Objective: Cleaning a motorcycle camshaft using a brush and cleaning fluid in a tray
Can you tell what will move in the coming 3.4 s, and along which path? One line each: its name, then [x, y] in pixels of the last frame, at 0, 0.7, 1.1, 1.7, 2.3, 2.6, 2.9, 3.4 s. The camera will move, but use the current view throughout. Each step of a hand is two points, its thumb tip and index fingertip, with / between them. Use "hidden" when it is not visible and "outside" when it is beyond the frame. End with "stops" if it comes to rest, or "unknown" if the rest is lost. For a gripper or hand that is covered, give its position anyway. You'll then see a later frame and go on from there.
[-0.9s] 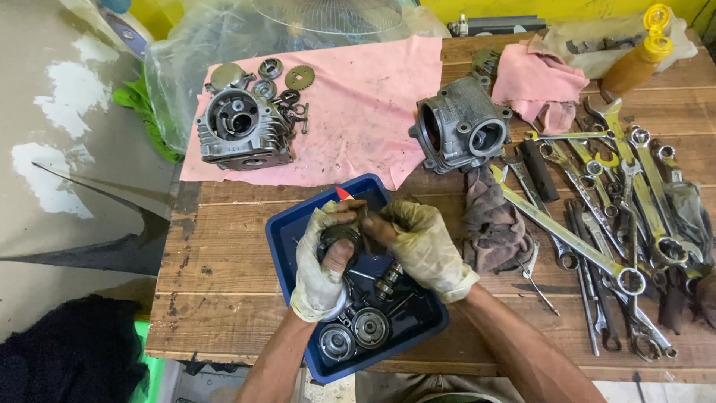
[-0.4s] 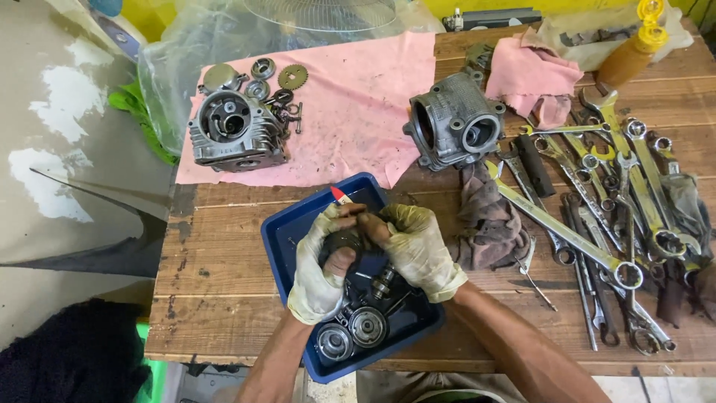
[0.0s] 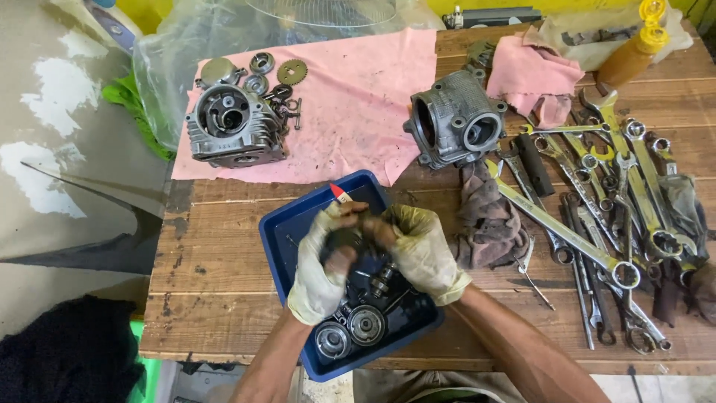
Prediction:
dark cylindrical metal engine part: [343, 243] [327, 239] [341, 264] [339, 253] [336, 257] [326, 245] [337, 245] [361, 261]
left hand: [352, 243]/[353, 213] [333, 233]/[356, 210] [360, 282]/[349, 227] [361, 255]/[359, 219] [351, 270]/[353, 225] [333, 258]/[348, 224] [349, 257]/[344, 225] [380, 270]/[359, 244]
right hand: [372, 222]/[369, 234] [351, 221]/[360, 238] [351, 221]/[358, 238] [366, 216]/[367, 239] [353, 214]/[367, 241] [357, 234]/[360, 236] [344, 223]/[356, 238] [335, 214]/[352, 229]

